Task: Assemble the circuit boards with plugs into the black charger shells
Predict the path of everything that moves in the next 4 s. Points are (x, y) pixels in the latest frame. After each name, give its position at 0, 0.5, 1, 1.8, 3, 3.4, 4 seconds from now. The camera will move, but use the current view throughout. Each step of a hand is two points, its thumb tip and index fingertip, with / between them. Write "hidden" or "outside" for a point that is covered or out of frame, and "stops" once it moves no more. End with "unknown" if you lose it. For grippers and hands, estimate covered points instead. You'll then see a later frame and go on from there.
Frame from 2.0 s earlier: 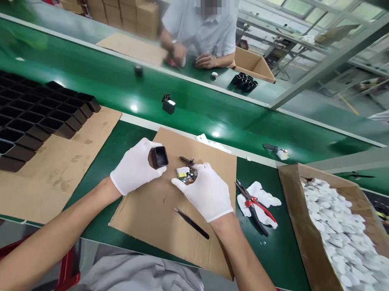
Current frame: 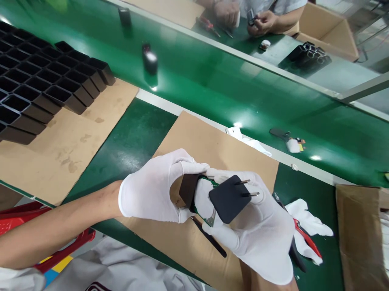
black charger shell: (189, 189) (188, 188) (189, 189) (187, 174) outside (175, 279) (127, 196)
circuit board with black plug: (207, 200) (204, 198) (202, 197) (197, 171) (296, 262) (190, 222) (129, 169)
circuit board with black plug: (295, 145) (295, 145) (295, 145) (295, 145) (295, 145) (295, 145) (193, 99)
left hand: (187, 207)/(211, 173) (186, 206)/(212, 170) (187, 205)/(212, 170) (202, 189)/(193, 163) unknown
right hand: (197, 207)/(209, 190) (199, 207)/(212, 192) (194, 201)/(207, 187) (189, 190)/(192, 166) (289, 286)/(254, 260) (198, 270)/(190, 218) (186, 94)/(193, 89)

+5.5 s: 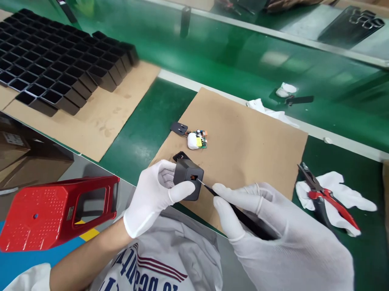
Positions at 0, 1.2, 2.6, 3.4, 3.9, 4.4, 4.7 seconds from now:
black charger shell: (188, 179) (180, 175) (186, 178) (189, 183) (188, 183) (187, 182) (190, 178)
circuit board with black plug: (181, 158) (168, 152) (181, 156) (180, 160) (177, 159) (180, 158) (183, 156)
black tweezers: (238, 213) (207, 196) (239, 217) (227, 215) (218, 204) (214, 204) (230, 212)
left hand: (199, 182)/(184, 175) (185, 180)/(169, 164) (191, 183)/(183, 173) (198, 198)/(183, 175) (193, 191)/(178, 172) (191, 189)/(180, 169) (193, 189)/(184, 168)
right hand: (227, 194)/(213, 191) (201, 187)/(185, 181) (223, 203)/(210, 189) (214, 197)/(204, 181) (207, 192)/(192, 185) (204, 190)/(190, 179) (218, 198)/(207, 187)

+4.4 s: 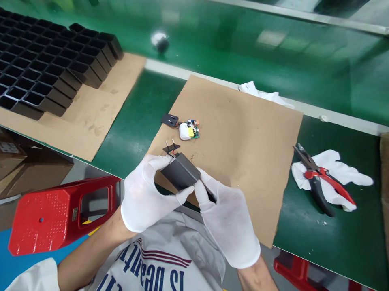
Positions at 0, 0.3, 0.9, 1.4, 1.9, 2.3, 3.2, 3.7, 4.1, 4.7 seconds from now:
black charger shell: (181, 173) (184, 168) (189, 167) (201, 165) (206, 162) (205, 166) (215, 160) (237, 173) (232, 170) (192, 180)
circuit board with black plug: (171, 150) (175, 147) (184, 147) (199, 155) (203, 148) (206, 156) (229, 156) (243, 146) (236, 147) (200, 179)
black tweezers: (208, 192) (224, 198) (250, 177) stops
left hand: (186, 180)/(172, 161) (187, 180)/(177, 160) (193, 171)/(187, 161) (192, 178)/(189, 165) (179, 164)/(177, 156) (174, 160)/(171, 153) (174, 161)/(172, 155) (173, 162)/(171, 156) (175, 168)/(174, 159) (196, 189)/(194, 164)
right hand: (199, 180)/(185, 170) (213, 186)/(202, 177) (218, 184)/(220, 163) (207, 168)/(210, 150) (205, 165)/(205, 148) (203, 175)/(203, 157) (212, 177)/(212, 163) (240, 183)/(224, 161) (247, 177)/(219, 160) (265, 180)/(271, 172)

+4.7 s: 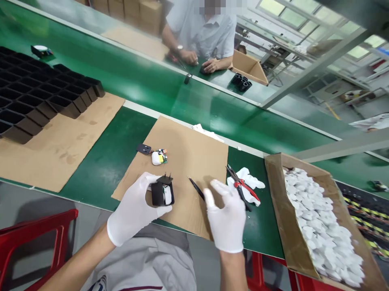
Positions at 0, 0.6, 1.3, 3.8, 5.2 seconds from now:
black charger shell: (161, 194) (160, 194) (154, 195) (141, 172) (136, 177)
circuit board with black plug: (167, 192) (164, 193) (162, 198) (197, 154) (197, 154)
circuit board with black plug: (159, 158) (159, 158) (159, 158) (159, 158) (140, 169)
red and black pliers: (241, 186) (252, 184) (198, 210) (236, 195) (178, 171)
left hand: (165, 201)/(162, 181) (163, 201)/(162, 182) (157, 200)/(160, 179) (143, 182)/(141, 161) (146, 188)/(142, 160)
right hand: (208, 188)/(212, 182) (261, 186)/(256, 190) (198, 213)/(205, 223) (217, 180)/(220, 178) (137, 192)/(143, 160)

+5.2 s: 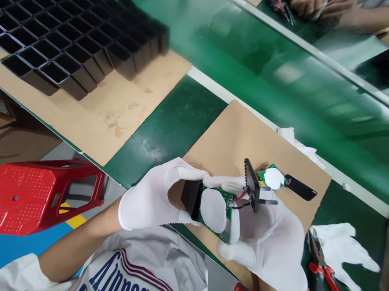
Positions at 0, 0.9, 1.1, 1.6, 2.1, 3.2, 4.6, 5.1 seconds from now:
circuit board with black plug: (216, 211) (207, 206) (207, 206) (207, 206) (207, 206) (201, 199) (200, 196) (204, 195)
left hand: (201, 220)/(208, 179) (201, 216)/(206, 180) (201, 216)/(206, 179) (201, 218)/(207, 181) (200, 215)/(206, 181) (193, 214)/(206, 180) (197, 211)/(206, 181) (204, 212)/(206, 174)
right hand: (203, 251)/(223, 194) (193, 235)/(214, 183) (195, 238)/(216, 187) (195, 237)/(218, 187) (194, 235)/(217, 187) (187, 219)/(205, 184) (218, 199)/(204, 175) (200, 221)/(219, 199)

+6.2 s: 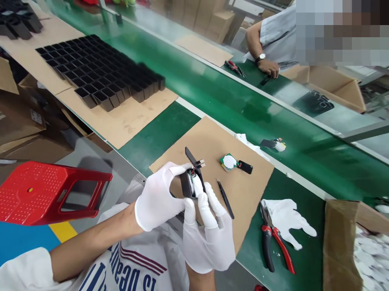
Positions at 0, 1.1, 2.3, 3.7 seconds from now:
black charger shell: (190, 184) (201, 171) (210, 179) (199, 175)
circuit board with black plug: (196, 183) (214, 150) (221, 161) (196, 165)
left hand: (186, 192)/(191, 168) (198, 183)/(196, 149) (170, 150)/(172, 148) (170, 152)/(174, 151)
right hand: (189, 200)/(203, 191) (214, 175)/(217, 166) (217, 179)/(207, 172) (199, 179)/(201, 166)

